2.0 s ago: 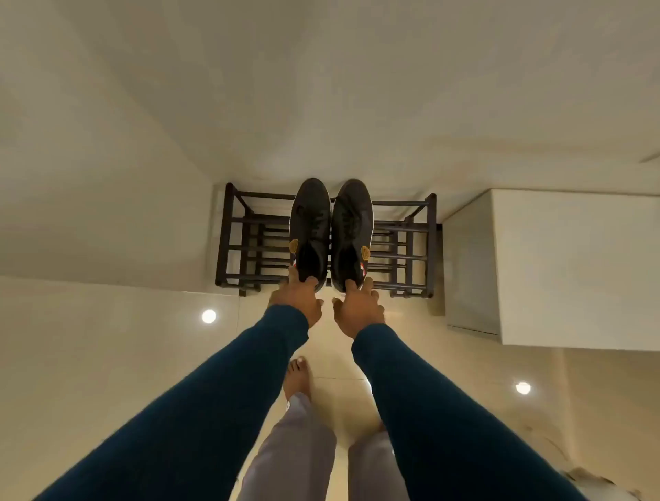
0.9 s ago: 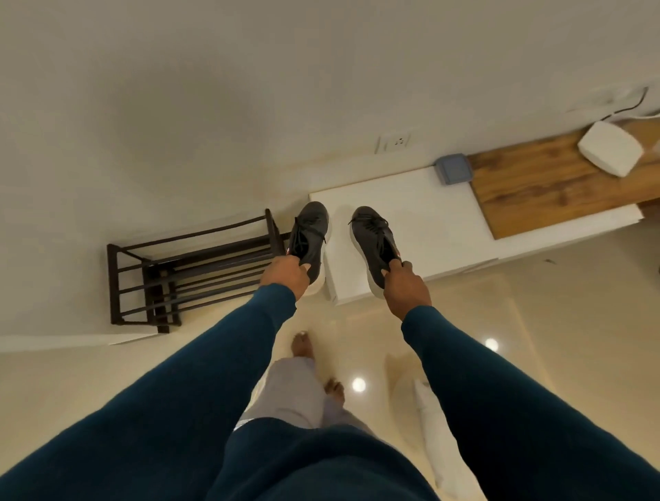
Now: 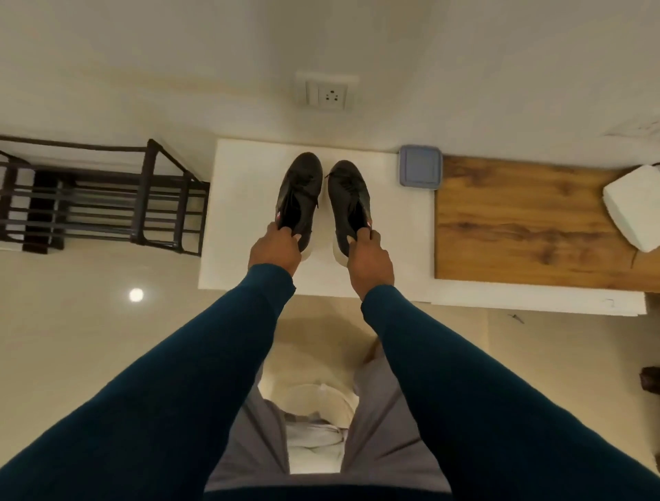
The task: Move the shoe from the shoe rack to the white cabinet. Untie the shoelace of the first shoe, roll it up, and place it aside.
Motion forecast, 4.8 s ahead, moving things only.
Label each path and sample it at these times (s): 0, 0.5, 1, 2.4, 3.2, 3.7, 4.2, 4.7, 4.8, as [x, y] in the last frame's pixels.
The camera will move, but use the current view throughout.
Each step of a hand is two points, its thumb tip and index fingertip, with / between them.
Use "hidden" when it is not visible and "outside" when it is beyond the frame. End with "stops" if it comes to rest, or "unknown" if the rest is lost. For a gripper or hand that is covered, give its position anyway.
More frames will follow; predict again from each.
black sneaker with white sole: [299, 201] [306, 231] [299, 288] [260, 278] stops
black sneaker with white sole: [350, 207] [348, 215] [342, 263] [330, 260] stops
black shoelace: [345, 182] [345, 182] [345, 182] [351, 154] [373, 138] [364, 149] [380, 131] [355, 161] [348, 160]
left hand: [290, 237]/[283, 238] [307, 249]/[298, 245] [297, 284]/[283, 271] [333, 246]/[327, 235] [335, 243]/[325, 234] [335, 243]/[330, 237] [335, 243]/[329, 231] [310, 222]/[312, 223] [292, 218]/[295, 217]
right hand: [353, 244]/[359, 241] [344, 250]/[353, 245] [338, 281]/[350, 268] [349, 221]/[351, 229] [418, 191]/[422, 186] [362, 225]/[350, 220] [378, 208]/[372, 208] [376, 235]/[378, 240] [368, 232]/[374, 236]

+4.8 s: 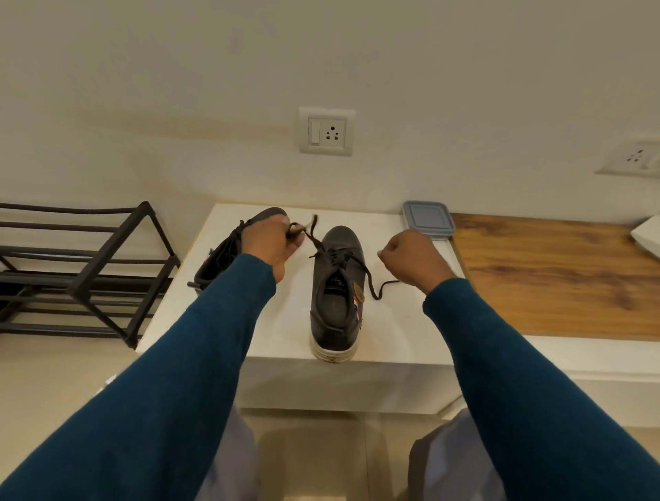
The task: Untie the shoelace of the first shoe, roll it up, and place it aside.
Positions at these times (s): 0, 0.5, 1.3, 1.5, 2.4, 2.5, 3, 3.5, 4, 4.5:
black shoelace: [346, 258] [340, 263] [344, 269] [343, 270] [337, 265] [338, 265] [342, 265] [363, 263] [339, 265] [341, 265]
left hand: [290, 229]/[293, 220] [333, 258]/[336, 260] [330, 258]/[331, 266] [327, 256]/[328, 264] [321, 258]/[320, 272] [319, 260]/[317, 273] [325, 257]/[325, 267] [329, 262]/[329, 267] [264, 228]/[271, 197] [285, 259]/[300, 257]
right hand: [386, 252]/[393, 262] [344, 261]/[340, 259] [339, 259]/[340, 262] [344, 260]/[345, 265] [345, 274]/[344, 262] [354, 269]/[352, 269] [351, 258]/[347, 265] [437, 192]/[434, 202] [395, 241]/[395, 242] [365, 268]/[368, 258]

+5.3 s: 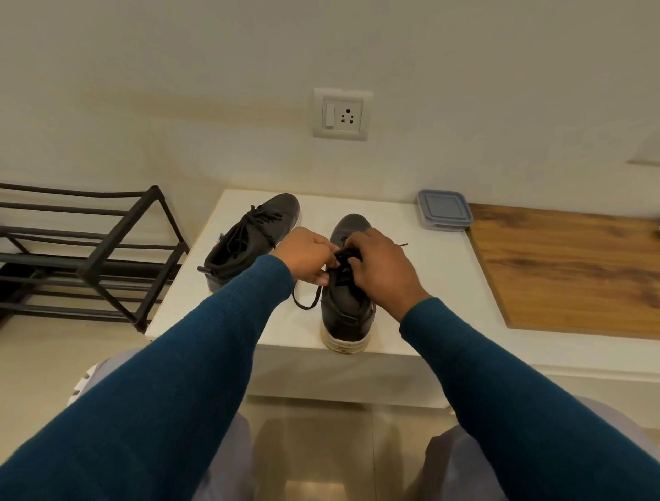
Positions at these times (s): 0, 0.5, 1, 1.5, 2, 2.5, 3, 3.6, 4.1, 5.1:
black shoelace: [344, 254] [351, 243] [372, 244] [352, 245] [344, 248] [342, 249] [374, 251] [356, 247] [352, 237] [363, 255]
left hand: [329, 266]/[341, 258] [330, 266]/[341, 257] [333, 268]/[341, 258] [331, 267]/[340, 257] [332, 266]/[341, 258] [331, 266]/[342, 258] [335, 262]/[340, 242] [332, 241]/[332, 245] [324, 212]/[329, 214] [361, 243]/[357, 243]
right hand: [352, 256]/[348, 250] [364, 241]/[370, 227] [400, 223]/[402, 219] [364, 230]/[361, 231] [348, 253]/[347, 248] [345, 252]/[346, 239] [386, 231]/[398, 235] [378, 264]/[366, 271] stops

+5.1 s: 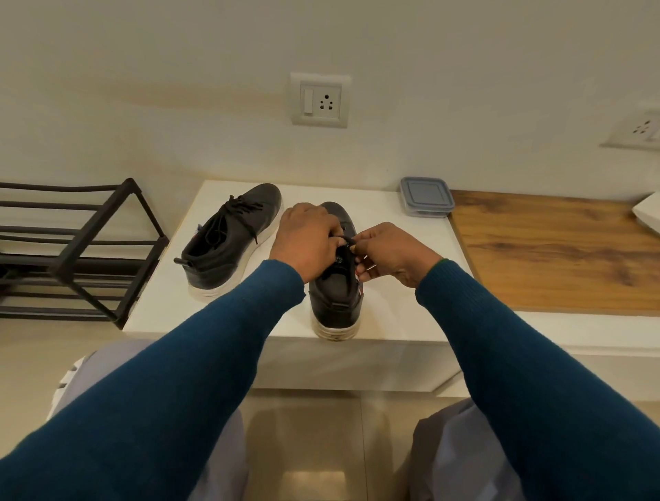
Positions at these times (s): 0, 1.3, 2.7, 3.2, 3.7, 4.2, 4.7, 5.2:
black shoelace: [344, 242] [333, 233] [328, 232] [324, 238] [325, 233] [342, 231] [337, 226] [333, 233]
left hand: [342, 230]/[339, 230] [320, 243]/[314, 244] [308, 254]/[322, 241] [308, 254]/[324, 244] [308, 254]/[324, 243] [308, 254]/[322, 241] [307, 254]/[322, 241] [309, 249]/[324, 224]
right hand: [359, 251]/[347, 255] [345, 242]/[339, 226] [348, 207]/[342, 211] [332, 241]/[332, 234] [334, 226]/[337, 215] [373, 202]/[376, 194] [373, 207]/[365, 201] [335, 240]/[339, 248]

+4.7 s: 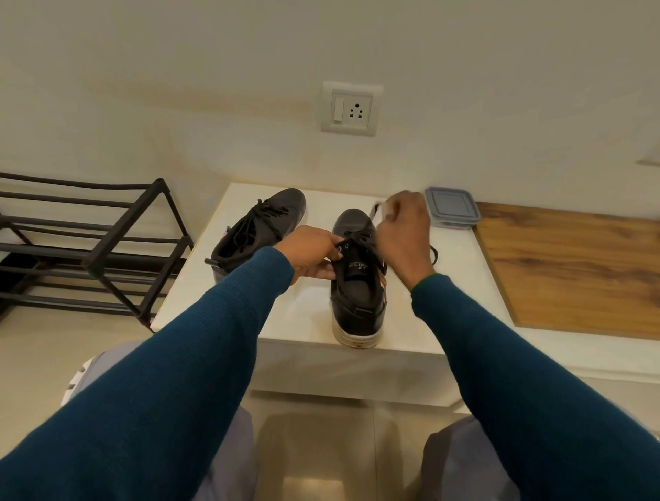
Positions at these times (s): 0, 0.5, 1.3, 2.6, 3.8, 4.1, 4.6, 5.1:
black shoelace: [365, 233] [359, 240] [370, 242] [369, 245] [332, 247] [358, 235] [349, 236] [348, 239]
left hand: [334, 260]/[348, 248] [335, 255]/[351, 231] [362, 239]/[362, 228] [364, 244]/[361, 235] [309, 233]/[308, 246] [359, 242]/[354, 244] [329, 254]/[347, 249] [328, 255]/[346, 250]
right hand: [402, 217]/[395, 210] [362, 248]/[364, 255] [387, 253]/[371, 255] [385, 254]/[369, 260] [381, 256]/[370, 260] [367, 247]/[362, 231] [362, 236]/[361, 238] [354, 240]/[354, 237]

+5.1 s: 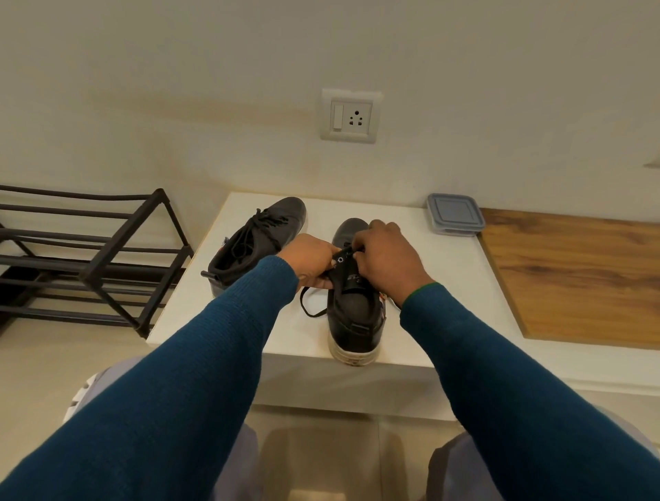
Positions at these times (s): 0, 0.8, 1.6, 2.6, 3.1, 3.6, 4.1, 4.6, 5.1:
black shoelace: [349, 249] [368, 232] [364, 239] [362, 248] [372, 251] [377, 251] [371, 250] [364, 249] [337, 227]
left hand: [328, 266]/[346, 261] [328, 260]/[339, 257] [326, 267]/[345, 256] [335, 259]/[350, 237] [357, 248]/[353, 243] [361, 255]/[357, 249] [362, 250]/[357, 237] [333, 219]/[336, 210] [293, 197]/[297, 196]
right hand: [355, 250]/[354, 247] [407, 206]/[403, 202] [361, 235]/[364, 222] [374, 261]/[363, 263] [384, 267]/[368, 260] stops

